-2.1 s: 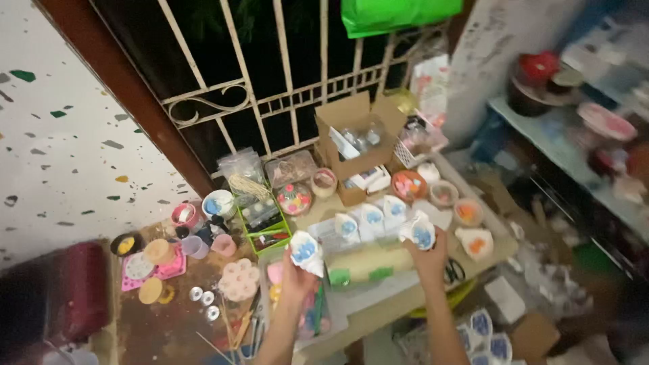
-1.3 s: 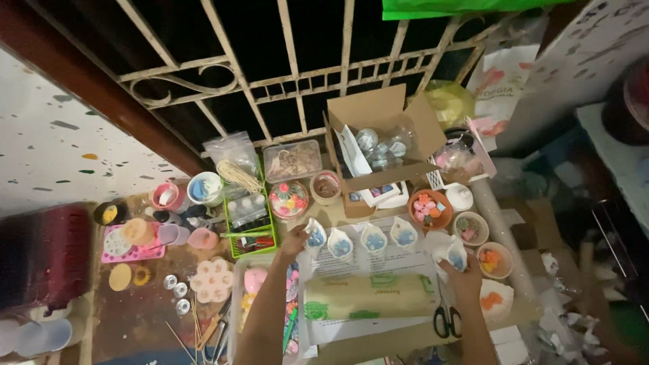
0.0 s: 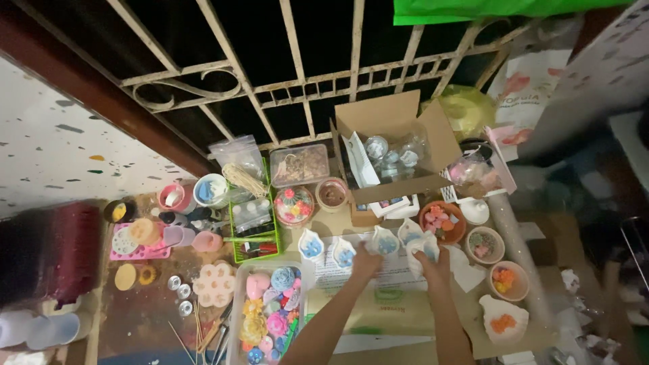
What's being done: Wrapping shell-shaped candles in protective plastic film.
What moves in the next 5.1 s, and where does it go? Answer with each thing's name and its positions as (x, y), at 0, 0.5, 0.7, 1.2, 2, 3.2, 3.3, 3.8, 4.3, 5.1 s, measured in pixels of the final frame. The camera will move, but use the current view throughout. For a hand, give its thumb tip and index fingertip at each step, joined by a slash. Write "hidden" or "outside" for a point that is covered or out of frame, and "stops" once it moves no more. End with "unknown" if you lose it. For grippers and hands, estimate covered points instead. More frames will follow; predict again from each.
white shell candle with blue wax: (423, 251) (398, 254) (386, 258) (361, 266) (362, 271) stops
white shell candle with blue wax: (344, 253) (339, 239) (341, 236) (336, 232) stops
roll of plastic film with green print: (373, 311) (373, 311) (373, 311) (373, 311) (368, 315) (372, 340) (372, 340) (372, 341) (375, 343) (371, 359)
left hand: (380, 258)/(364, 242) (344, 263)/(344, 236) (341, 252)/(336, 228) (294, 275)/(290, 264) (300, 309)/(292, 301) (324, 342)/(322, 325) (326, 338)/(329, 330) (319, 341)/(319, 336) (310, 346)/(309, 344) outside
right hand: (417, 254)/(431, 245) (387, 262)/(403, 247) (375, 268)/(393, 248) (357, 283)/(369, 263) (434, 326)/(434, 323) (406, 317)/(407, 310) (406, 319)/(407, 313) (414, 334)/(411, 330) outside/(421, 357) outside

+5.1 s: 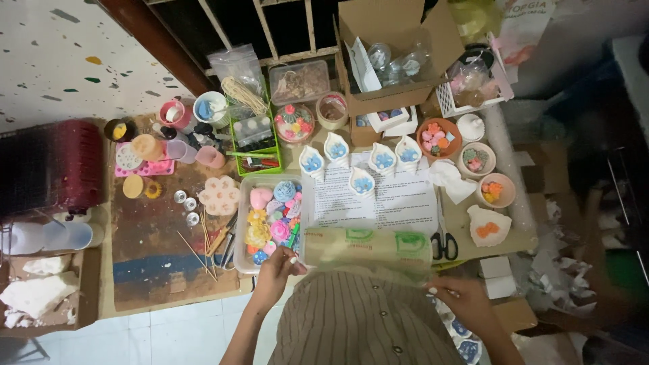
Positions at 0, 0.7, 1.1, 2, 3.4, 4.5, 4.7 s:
white shell candle with blue wax: (361, 184) (361, 184) (356, 176) (363, 187) (368, 190) (360, 218) (361, 216)
roll of plastic film with green print: (368, 249) (371, 230) stops
left hand: (291, 258)/(294, 259) (302, 194)/(303, 194) (307, 189)/(308, 188) (350, 194)/(345, 195) (339, 214)/(341, 209) (366, 187)/(367, 186) (370, 199)/(370, 198)
right hand: (436, 290)/(431, 284) (383, 181)/(383, 177) (355, 187)/(365, 168) (363, 205)/(376, 176) (379, 198)/(381, 178) (372, 225)/(369, 204) (373, 221)/(372, 208)

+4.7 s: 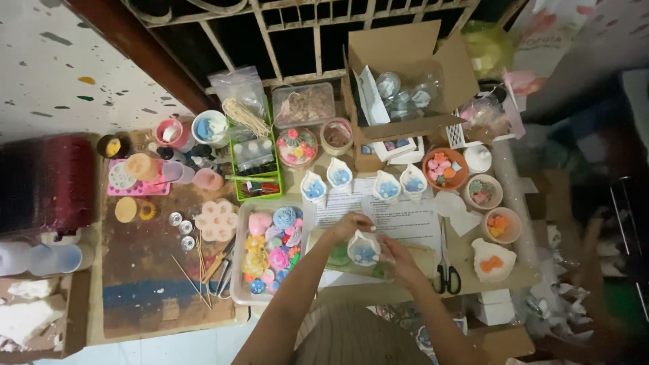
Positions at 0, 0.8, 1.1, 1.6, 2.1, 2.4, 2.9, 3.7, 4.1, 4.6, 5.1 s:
left hand: (373, 230)/(372, 229) (368, 233)/(367, 231) (370, 235)/(366, 238) (367, 235)/(368, 229) (358, 223)/(356, 215) (357, 236)/(358, 236) (354, 230)/(359, 232) (349, 250)/(366, 237) (358, 253)/(370, 243) (355, 257)/(374, 240) (352, 245)/(363, 238)
right hand: (376, 256)/(375, 241) (376, 255)/(379, 237) (377, 255)/(385, 232) (378, 253)/(378, 227) (375, 246)/(370, 237) (372, 244)/(368, 237) (401, 240)/(395, 234) (394, 240)/(392, 237) (377, 246)/(371, 244) (372, 229)/(363, 234) (386, 239)/(385, 232)

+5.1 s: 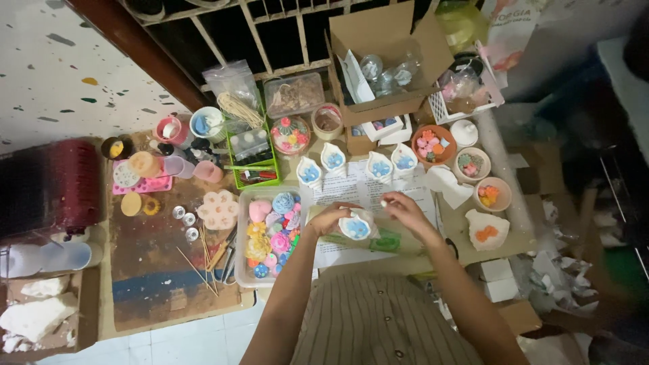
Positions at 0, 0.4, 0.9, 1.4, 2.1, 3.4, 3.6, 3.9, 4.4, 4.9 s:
white shell candle with blue wax: (355, 226) (356, 226) (356, 226) (359, 227) (355, 226) (355, 210) (354, 208) (354, 208) (351, 199) (346, 193)
black-handled scissors: (446, 240) (446, 240) (446, 240) (446, 240) (446, 240) (437, 235) (439, 241) (439, 241) (429, 238) (419, 233)
left hand: (351, 215)/(361, 209) (353, 213)/(361, 209) (351, 216)/(362, 211) (353, 222)/(366, 213) (353, 215)/(363, 209) (354, 190)/(359, 196) (352, 189)/(356, 195) (350, 189)/(357, 198) (344, 180)/(355, 190) (337, 174)/(348, 181)
right hand: (382, 206)/(381, 201) (374, 217)/(375, 210) (372, 221)/(373, 214) (377, 203)/(379, 201) (371, 206)/(370, 202) (455, 255)/(462, 231) (455, 261)/(459, 242) (457, 262)/(462, 246) (443, 256)/(450, 232) (426, 249)/(434, 231)

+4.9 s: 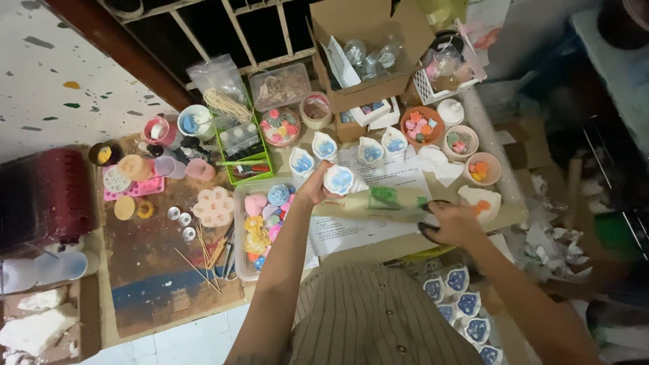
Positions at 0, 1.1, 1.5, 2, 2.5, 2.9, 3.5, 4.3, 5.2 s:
white shell candle with blue wax: (341, 180) (336, 162) (339, 149) (363, 155) (364, 159) (371, 187) (366, 203) (373, 212) (381, 220)
black-handled scissors: (416, 213) (354, 217) (441, 227) (443, 225) (448, 222) stops
piece of clear plastic film: hidden hidden (358, 166) (412, 154) (409, 157) (403, 194) (399, 204) (381, 209) (381, 220)
left hand: (331, 162)/(342, 169) (324, 147)/(338, 150) (318, 146)/(335, 142) (336, 148)/(359, 145) (334, 150)/(363, 142) (341, 162)/(380, 162) (335, 171)/(382, 181) (323, 189)/(372, 182) (372, 188)/(382, 202)
right hand: (423, 228)/(430, 209) (361, 228)/(368, 214) (436, 235)/(449, 238) (418, 192)/(403, 180) (404, 184)/(402, 185) (397, 190)/(400, 180) (402, 192)/(403, 178) (397, 184)/(393, 184) (411, 220)/(400, 204)

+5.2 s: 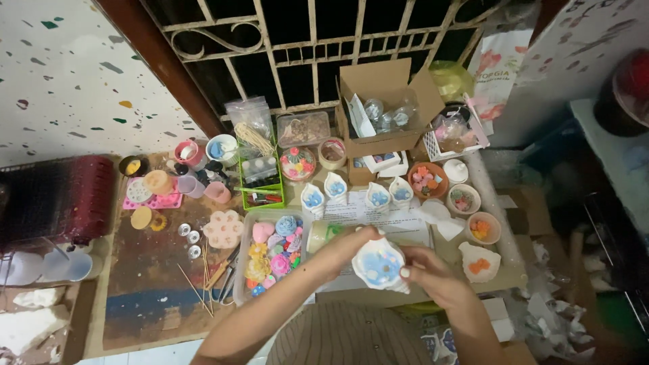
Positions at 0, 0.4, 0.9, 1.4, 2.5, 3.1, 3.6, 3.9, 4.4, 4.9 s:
white shell candle with blue wax: (380, 266) (398, 241) (381, 255) (367, 258) (376, 293) (365, 305) (361, 287) (358, 273) (361, 265) (359, 256)
piece of clear plastic film: (380, 266) (393, 235) (381, 255) (369, 256) (376, 293) (367, 303) (361, 287) (361, 273) (363, 265) (361, 257)
left hand: (375, 234)/(383, 249) (337, 213)/(357, 211) (368, 281)/(364, 237) (372, 287)/(372, 238) (355, 313)/(377, 267) (345, 318)/(381, 281) (334, 303)/(376, 273) (338, 267)/(378, 265) (332, 255)/(380, 258) (338, 253)/(360, 238)
right hand: (409, 270)/(400, 254) (395, 264)/(396, 228) (392, 291)/(411, 236) (383, 259)/(393, 250) (390, 250)/(386, 242) (391, 311)/(389, 296) (410, 279)/(415, 281) (401, 275)/(410, 279) (406, 262)/(402, 262) (416, 265)/(426, 227)

